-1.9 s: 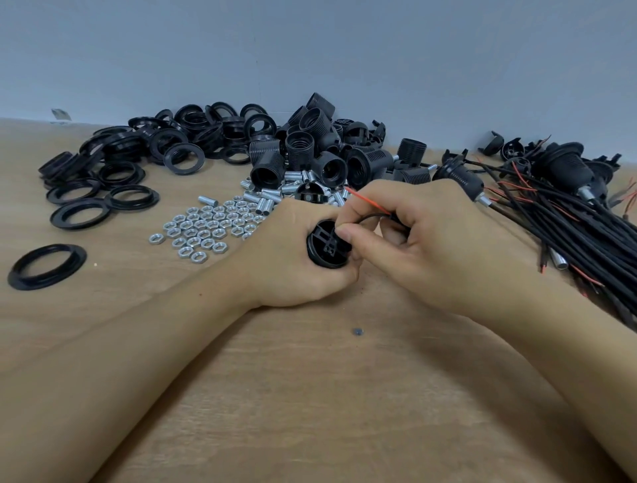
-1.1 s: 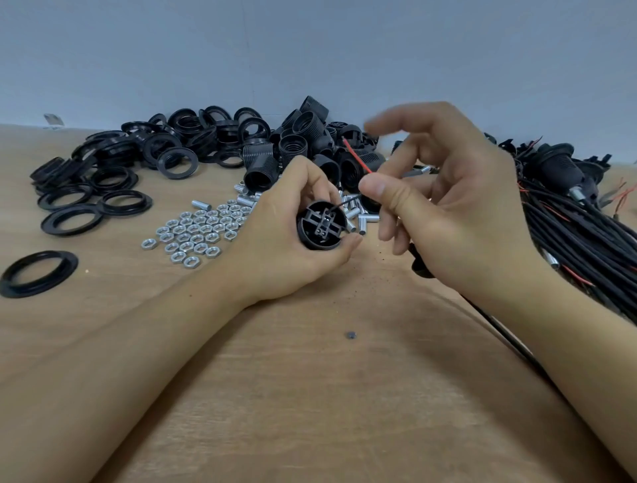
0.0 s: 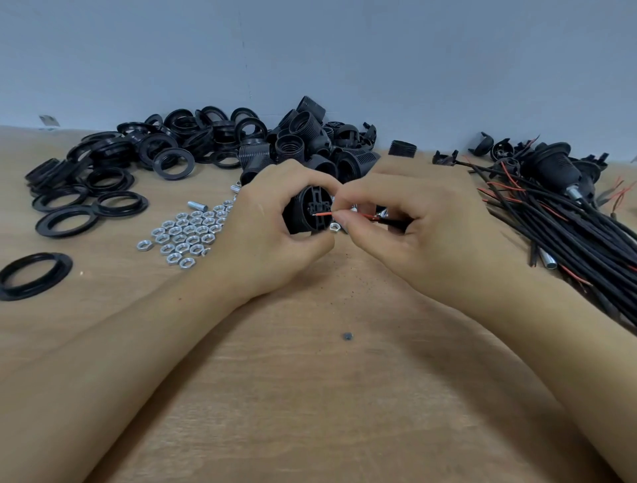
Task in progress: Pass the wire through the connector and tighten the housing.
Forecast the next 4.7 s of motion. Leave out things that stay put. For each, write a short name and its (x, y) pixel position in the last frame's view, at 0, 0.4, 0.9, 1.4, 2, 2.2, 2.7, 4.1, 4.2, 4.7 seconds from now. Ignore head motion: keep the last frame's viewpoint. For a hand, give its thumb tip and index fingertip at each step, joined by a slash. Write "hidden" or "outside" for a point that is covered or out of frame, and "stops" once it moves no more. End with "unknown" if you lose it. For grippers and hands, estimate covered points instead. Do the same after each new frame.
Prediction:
black threaded socket body: (309, 209) (311, 212) (313, 214) (317, 226) (317, 234) (316, 227) (314, 223) (320, 220) (319, 221) (318, 237)
black cable with red wire: (396, 223) (391, 228) (389, 231) (385, 239) (380, 244) (388, 239) (413, 249) (385, 208) (383, 207) (503, 303)
black socket cap with metal stem: hidden hidden hidden hidden hidden (500, 302) (511, 313) (366, 213) (363, 215) (359, 235)
left hand: (330, 224)/(342, 195) (332, 229)/(343, 198) (335, 232)/(345, 201) (344, 239)/(348, 214) (342, 248)/(344, 225) (332, 244)/(334, 200) (326, 239)/(319, 202) (359, 236)/(341, 198) (354, 238)/(338, 199) (330, 209)/(337, 197)
right hand: (345, 206)/(342, 217) (344, 213)/(341, 219) (344, 217)/(343, 219) (338, 220)/(340, 225) (333, 233)/(335, 238) (351, 201)/(351, 208) (477, 332)/(462, 288) (343, 239)/(343, 204) (340, 242)/(339, 202) (356, 235)/(339, 216)

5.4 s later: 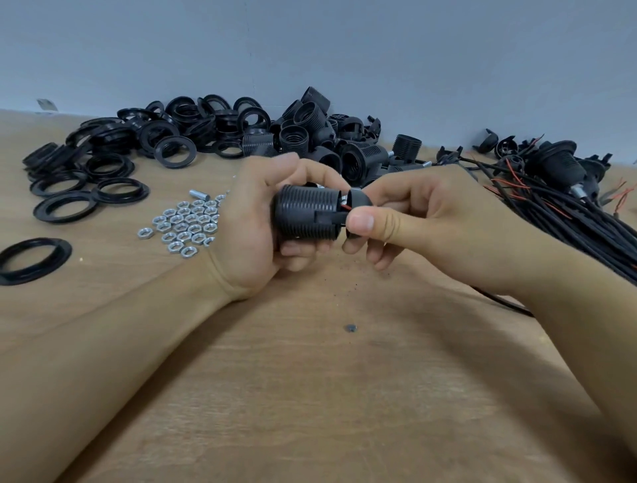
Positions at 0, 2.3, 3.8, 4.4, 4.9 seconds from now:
black threaded socket body: (307, 212) (306, 228) (369, 163) (356, 163) (348, 163)
black socket cap with metal stem: (358, 206) (339, 222) (399, 167) (388, 168) (384, 168)
black plastic shade ring: (120, 190) (120, 190) (217, 137) (328, 172) (323, 152)
left hand: (298, 159)/(346, 198) (288, 171)/(330, 191) (230, 147)/(225, 115) (319, 179)/(334, 147) (310, 158)/(319, 168)
right hand: (352, 222)/(342, 230) (327, 244)/(330, 238) (390, 161)/(392, 167) (378, 170)/(376, 173) (370, 176)/(376, 168)

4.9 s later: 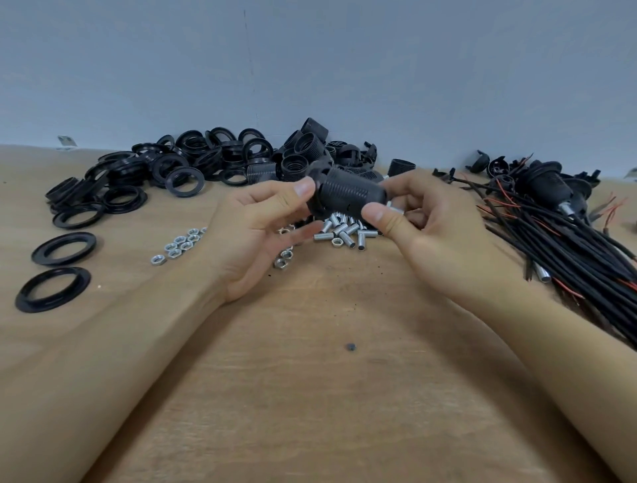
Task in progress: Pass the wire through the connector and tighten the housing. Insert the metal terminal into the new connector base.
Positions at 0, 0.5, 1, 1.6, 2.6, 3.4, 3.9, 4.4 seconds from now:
black threaded socket body: (343, 192) (342, 211) (337, 221) (349, 219) (354, 219) (507, 129) (473, 186) (480, 191)
black cable with red wire: hidden (419, 221) (418, 225) (419, 233) (419, 230) hidden hidden (547, 249)
black socket cap with metal stem: (375, 197) (374, 214) (373, 217) (378, 216) (382, 216) (527, 145) (511, 170) (492, 202)
black plastic shade ring: (317, 189) (319, 213) (312, 225) (326, 217) (335, 219) (500, 121) (469, 178) (473, 181)
left hand: (308, 189)/(316, 197) (312, 192)/(323, 172) (309, 191)/(338, 208) (280, 165)/(304, 171) (261, 156)/(310, 177) (232, 152)/(294, 185) (301, 219)/(305, 221) (321, 230)/(323, 230)
right hand: (364, 203)/(369, 196) (363, 231)/(367, 198) (362, 233)/(360, 201) (367, 225)/(369, 213) (371, 224)/(369, 211) (517, 154)/(543, 142) (464, 222)/(500, 183) (352, 246)/(343, 240)

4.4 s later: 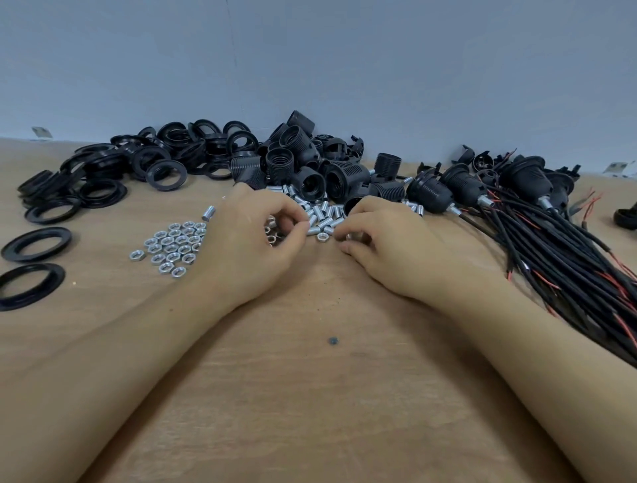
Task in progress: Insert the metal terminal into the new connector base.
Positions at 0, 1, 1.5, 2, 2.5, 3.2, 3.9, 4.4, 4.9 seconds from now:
threaded metal tube: (342, 234) (334, 233) (339, 244) (327, 207) (327, 205) (327, 211) (325, 202) (319, 203) (319, 201)
metal hex nut: (322, 237) (314, 244) (315, 233) (316, 220) (318, 206) (317, 212) (316, 203) stops
left hand: (305, 224)/(307, 224) (313, 245)/(318, 240) (313, 247)/(321, 243) (312, 202)/(317, 197) (308, 207)/(321, 201) (310, 210)/(326, 218) (310, 206)/(324, 197) (312, 202)/(322, 208) (307, 203)/(323, 199)
right hand: (337, 240)/(328, 234) (346, 234)/(331, 224) (347, 238)/(333, 234) (337, 209)/(339, 199) (335, 214)/(338, 202) (337, 212)/(334, 204) (332, 205)/(335, 192) (342, 201)/(331, 206) (336, 203)/(333, 202)

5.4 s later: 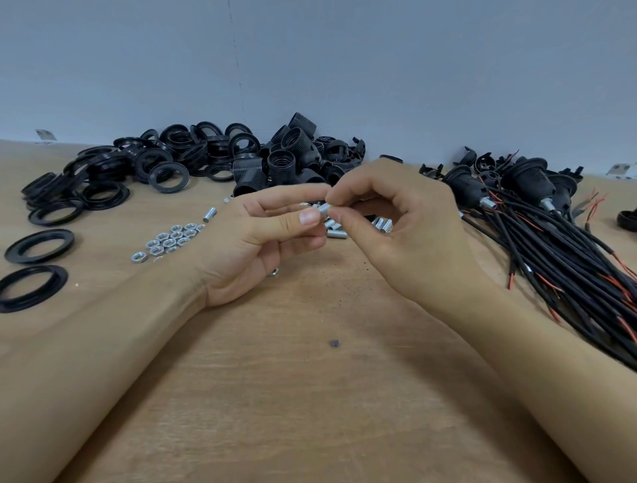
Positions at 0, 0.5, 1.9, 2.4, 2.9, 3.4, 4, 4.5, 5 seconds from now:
threaded metal tube: (324, 209) (324, 206) (322, 217) (318, 211) (321, 210) (332, 219) (343, 215) (342, 216) (361, 202)
metal hex nut: (320, 211) (316, 207) (315, 218) (313, 209) (315, 210) (322, 219) (337, 215) (338, 216) (363, 202)
left hand: (313, 216)/(331, 193) (305, 211)/(325, 198) (313, 224)/(330, 209) (316, 221)/(323, 198) (316, 225)/(320, 196) (315, 228)/(323, 192) (293, 193)/(318, 181) (281, 184)/(315, 179) (286, 199)/(298, 191)
right hand: (334, 209)/(333, 203) (336, 209)/(334, 204) (330, 217)/(338, 204) (324, 215)/(327, 208) (326, 202)/(329, 227) (330, 199)/(338, 250) (347, 197)/(347, 240) (347, 196)/(344, 240) (371, 183)/(355, 224)

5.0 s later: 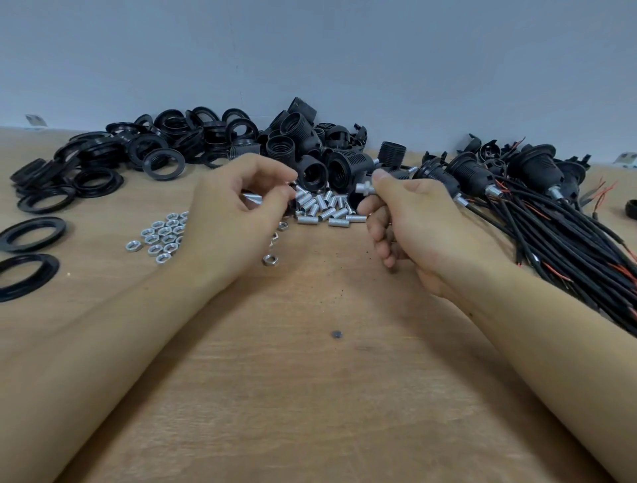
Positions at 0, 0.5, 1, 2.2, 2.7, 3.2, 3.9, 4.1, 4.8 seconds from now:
threaded metal tube: (364, 188) (384, 174) (347, 186) (404, 178) (383, 171) (367, 165) (399, 110) (350, 165) (339, 196)
metal hex nut: (366, 188) (387, 174) (347, 186) hidden hidden hidden hidden (353, 168) (343, 196)
black domed socket cap: (289, 207) (287, 205) (316, 174) (260, 205) (268, 203) (268, 204) (275, 205) hidden hidden
black domed socket cap: hidden hidden hidden hidden hidden hidden (389, 159) (345, 214) (320, 190)
left hand: (286, 185)/(298, 177) (284, 216)/(289, 203) (308, 189)/(293, 152) (274, 207)/(282, 191) (280, 200)/(290, 188) (284, 199)/(295, 189) (314, 197)/(320, 176) (359, 234)/(345, 185) (329, 214)/(307, 204)
right hand: (374, 169)/(358, 211) (395, 162)/(378, 191) (349, 189)/(343, 182) (404, 172)/(411, 177) (400, 130)/(403, 130) (371, 167)/(374, 158) (393, 141)/(398, 120) (344, 187)/(342, 179) (350, 198)/(346, 192)

